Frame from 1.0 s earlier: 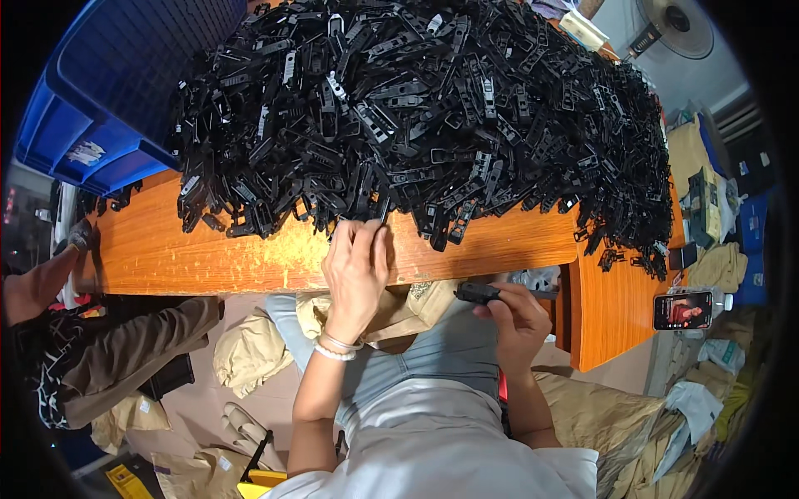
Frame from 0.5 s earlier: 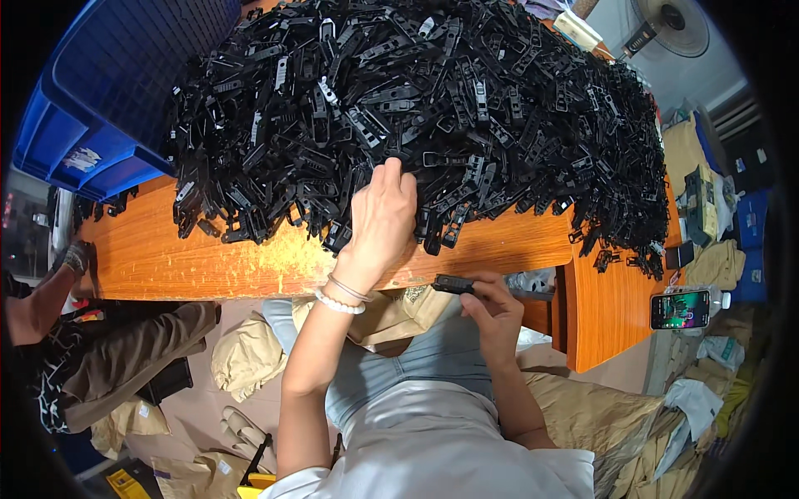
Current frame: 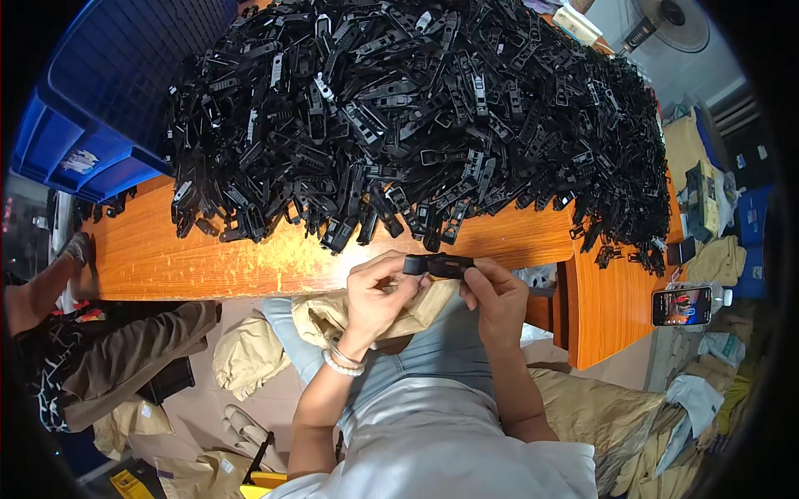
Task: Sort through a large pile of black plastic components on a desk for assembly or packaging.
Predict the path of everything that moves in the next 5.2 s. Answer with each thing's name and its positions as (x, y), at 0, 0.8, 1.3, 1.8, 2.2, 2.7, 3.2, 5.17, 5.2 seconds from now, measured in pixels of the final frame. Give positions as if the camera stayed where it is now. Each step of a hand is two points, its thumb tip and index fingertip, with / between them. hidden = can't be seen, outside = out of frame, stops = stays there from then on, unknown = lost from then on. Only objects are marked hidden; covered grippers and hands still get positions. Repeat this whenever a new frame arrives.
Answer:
black plastic clip part: (449, 266) (433, 280) (426, 288) (428, 295) (422, 295) (414, 302) (415, 312) hidden hidden
black plastic clip part: (387, 215) (387, 215) (387, 215) (387, 215) (387, 215) (387, 215) (387, 215) (392, 309) (390, 310)
black plastic clip part: (367, 226) (367, 226) (367, 226) (367, 226) (367, 226) (367, 226) (367, 226) (398, 290) (396, 291)
left hand: (414, 276)/(422, 263) (431, 289)/(432, 281) (430, 296)/(427, 301) (441, 298)/(431, 308) (435, 297)/(430, 309) (423, 293)/(418, 313) (403, 281)/(420, 308) (390, 319)/(387, 281) (393, 322)/(388, 284)
right hand: (470, 270)/(460, 267) (455, 292)/(455, 287) (449, 297)/(446, 281) (446, 308)/(442, 280) (437, 314)/(435, 283) (433, 316)/(425, 288) (429, 320)/(418, 295) (421, 311)/(417, 288) (422, 311)/(416, 287)

